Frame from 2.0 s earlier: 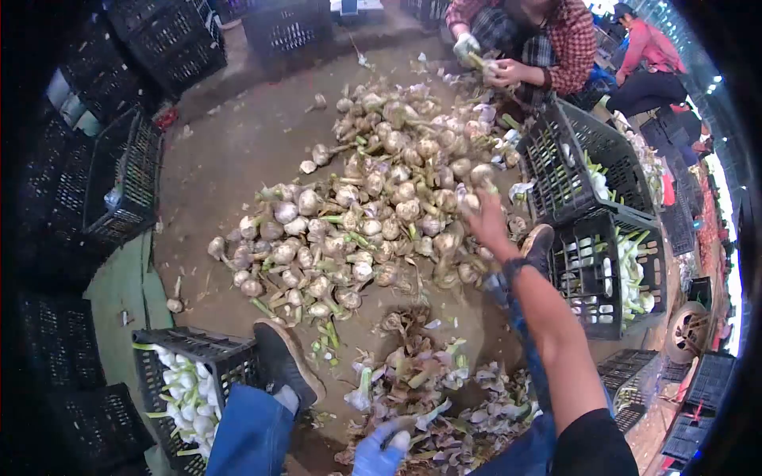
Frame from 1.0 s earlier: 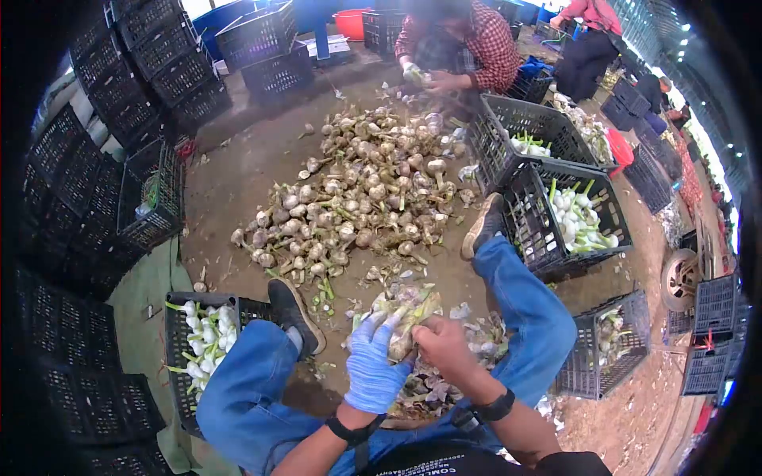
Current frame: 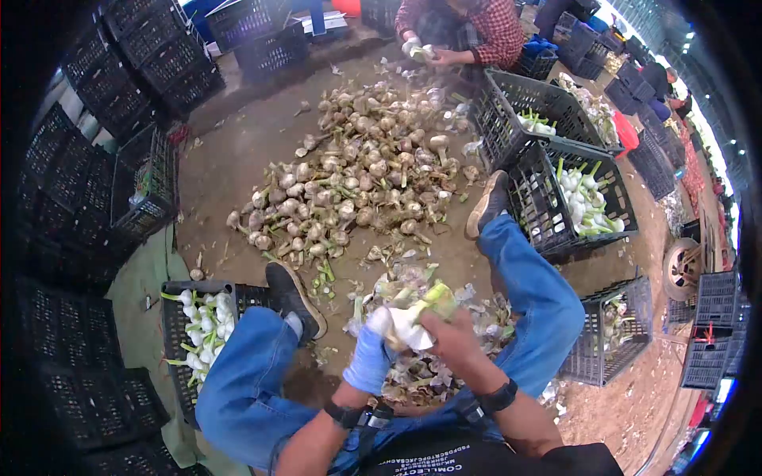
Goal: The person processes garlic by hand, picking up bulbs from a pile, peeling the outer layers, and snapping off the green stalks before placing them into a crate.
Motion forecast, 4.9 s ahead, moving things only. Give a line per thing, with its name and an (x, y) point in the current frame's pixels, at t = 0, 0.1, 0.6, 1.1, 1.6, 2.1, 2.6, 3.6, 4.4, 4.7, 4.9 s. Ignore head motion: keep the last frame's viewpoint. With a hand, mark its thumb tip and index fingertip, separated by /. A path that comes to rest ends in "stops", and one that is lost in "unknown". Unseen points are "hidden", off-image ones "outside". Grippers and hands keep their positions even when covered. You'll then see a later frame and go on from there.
garlic bulb with green stalk: (407, 326) (402, 325) (402, 318) (393, 323) (382, 320) (388, 321) (399, 325) (396, 337) (396, 338) (396, 328) (422, 322)
left hand: (379, 310)/(405, 301) (371, 302)/(399, 301) (400, 314)/(394, 301) (372, 313)/(386, 301) (355, 303)/(380, 298) (385, 318)/(381, 302) (394, 329)/(385, 304) (401, 340)/(392, 304) (377, 331)/(393, 316) (380, 328)/(387, 308) (421, 344)/(407, 313)
right hand: (420, 310)/(411, 312) (421, 311)/(412, 310) (428, 315)/(423, 311) (443, 306)/(440, 310) (433, 340)/(442, 314) (406, 333)/(403, 317) (421, 322)/(420, 311) (417, 336)/(421, 330) (443, 315)/(447, 314) (431, 329)/(427, 313) (433, 314)/(421, 309)

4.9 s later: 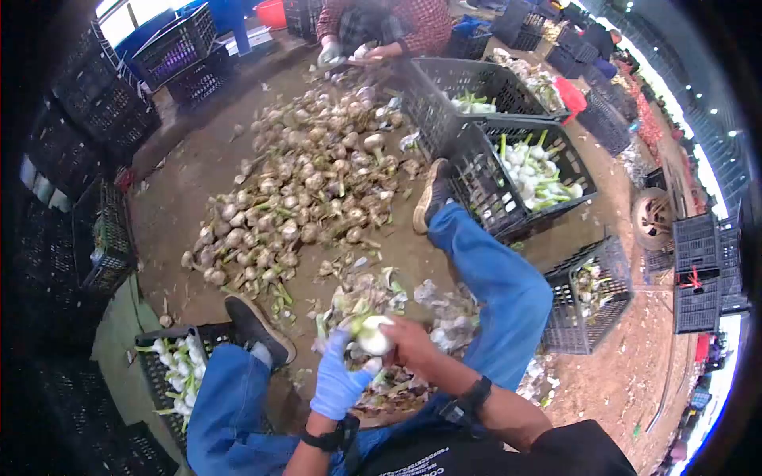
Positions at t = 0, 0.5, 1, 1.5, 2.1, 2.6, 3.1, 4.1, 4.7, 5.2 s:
garlic bulb with green stalk: hidden hidden (316, 234) (329, 338) (353, 347) (357, 347) (346, 349) stops
left hand: (377, 358)/(357, 329) (345, 344)/(345, 329) (307, 331)/(309, 319) (341, 345)/(317, 319) (362, 358)/(339, 332) (349, 348)/(341, 325) (319, 335)/(347, 323) (361, 355)/(344, 328) (365, 355)/(340, 327) (354, 346)/(333, 319)
right hand: (383, 326)/(372, 322) (335, 255)/(334, 234) (314, 240)/(319, 234) (355, 327)/(357, 338) (366, 329)/(373, 341) (381, 325)/(375, 323) (359, 329)/(358, 334) (368, 331)/(369, 339) (364, 328)/(364, 334) (363, 326)/(362, 329)

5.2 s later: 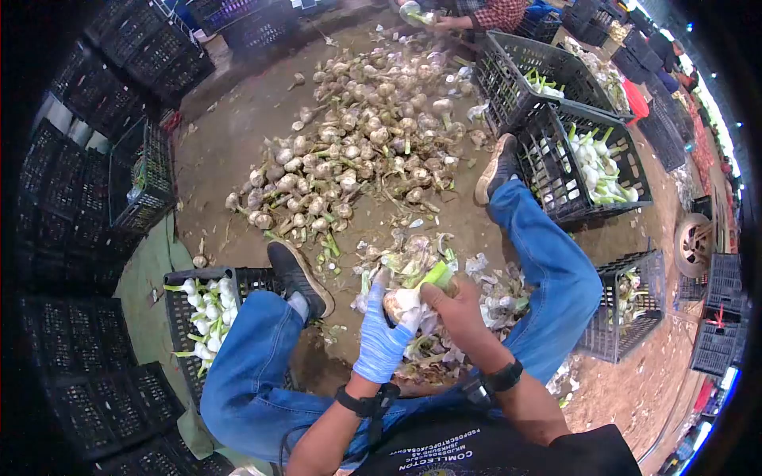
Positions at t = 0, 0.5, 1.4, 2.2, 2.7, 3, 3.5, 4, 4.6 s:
garlic bulb with green stalk: (404, 306) (399, 318) (374, 308) (386, 315) (396, 316) (404, 316) (402, 312) (401, 310) (390, 297)
left hand: (412, 307)/(391, 275) (374, 300)/(403, 293) (351, 296)/(375, 274) (386, 309)/(380, 281) (387, 316)/(382, 274) (385, 303)/(392, 288) (393, 311)/(390, 291) (399, 318)/(390, 285) (370, 300)/(379, 282)
right hand: (425, 287)/(422, 290) (411, 298)/(407, 301) (436, 289)/(442, 279) (403, 314)/(409, 311) (411, 298)/(408, 305) (434, 280)/(438, 284) (423, 301)/(428, 302) (421, 311)/(424, 294) (431, 303)/(428, 294)

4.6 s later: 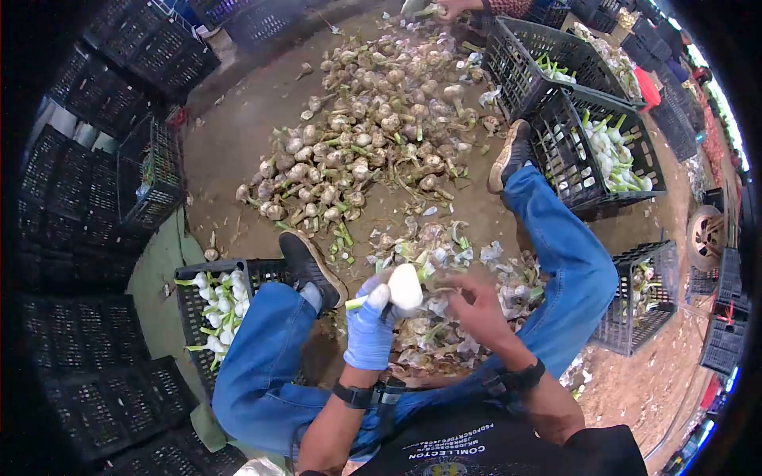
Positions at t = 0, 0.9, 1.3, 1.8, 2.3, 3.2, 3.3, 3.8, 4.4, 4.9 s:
garlic bulb with green stalk: (405, 288) (397, 281) (402, 283) (495, 242) hidden hidden hidden hidden hidden hidden
garlic bulb with thin green stalk: (427, 182) (427, 182) (427, 182) (427, 182) (427, 182) (413, 289) (411, 292) (457, 323) (453, 321) (449, 321)
left hand: (385, 291)/(393, 272) (374, 278)/(391, 283) (380, 278)/(394, 286) (442, 311)/(435, 288) (432, 301)/(430, 292) (417, 291)/(408, 277) (418, 300)/(406, 282) (463, 338)/(453, 310) (456, 336)/(454, 309) (452, 332)/(452, 309)
right hand: (447, 293)/(444, 284) (435, 291)/(443, 282) (431, 285)/(436, 279) (500, 249)/(493, 235) (464, 217)/(470, 222) (440, 293)/(437, 287) (447, 294)/(442, 287) (465, 302)/(475, 316) (465, 299)/(469, 311) (461, 298)/(467, 309)

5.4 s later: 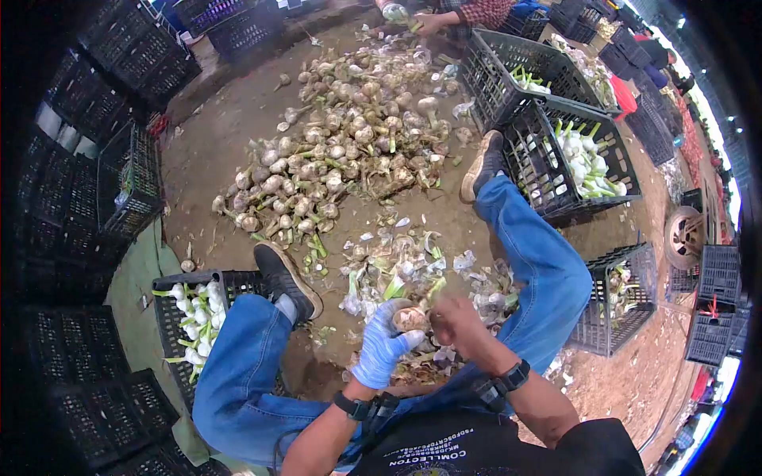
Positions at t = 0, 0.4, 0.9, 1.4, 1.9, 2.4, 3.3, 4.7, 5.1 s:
garlic bulb with thin green stalk: (410, 320) (404, 314) (401, 316) (392, 318) (389, 310) (387, 311) (382, 320) (401, 315) (383, 306)
left hand: (419, 331)/(409, 304) (401, 312)/(409, 306) (379, 298)/(403, 293) (373, 299)/(405, 324) (364, 294)/(372, 294) (385, 297)/(397, 296) (382, 308)/(394, 291) (395, 318)/(393, 294) (367, 314)/(367, 290)
right hand: (433, 297)/(438, 315) (423, 299)/(420, 306) (420, 299)/(415, 308) (415, 303)/(408, 305) (410, 314)/(410, 319) (420, 313)/(419, 323) (400, 322)/(403, 320) (416, 299)/(413, 303) (423, 306)/(426, 294)

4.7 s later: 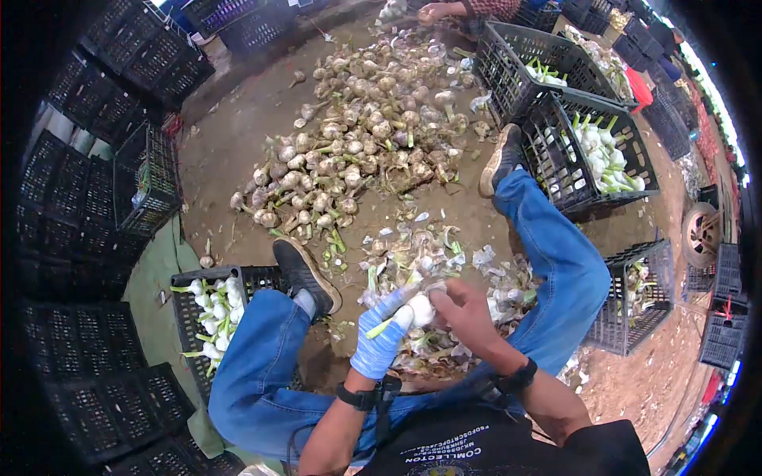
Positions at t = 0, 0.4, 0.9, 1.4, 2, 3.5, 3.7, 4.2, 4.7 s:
garlic bulb with thin green stalk: (419, 311) (402, 301) (408, 315) (410, 312) (183, 318) (199, 335) stops
garlic bulb with dry stalk: hidden hidden hidden hidden hidden (392, 302) (407, 310) stops
left hand: (412, 314)/(412, 289) (385, 309)/(385, 285) (390, 326)/(392, 315) (394, 298)/(402, 298) (188, 318)/(203, 284) (403, 308)/(399, 284) (421, 318)/(414, 291) (426, 318)/(410, 291) (418, 315)/(403, 291)
right hand: (434, 294)/(431, 298) (441, 301)/(444, 290) (441, 291)/(442, 294) (423, 303)/(424, 302) (391, 265)/(398, 262) (445, 307)/(448, 294) (424, 298)/(424, 312) (425, 291)/(431, 306) (420, 289)/(423, 302)

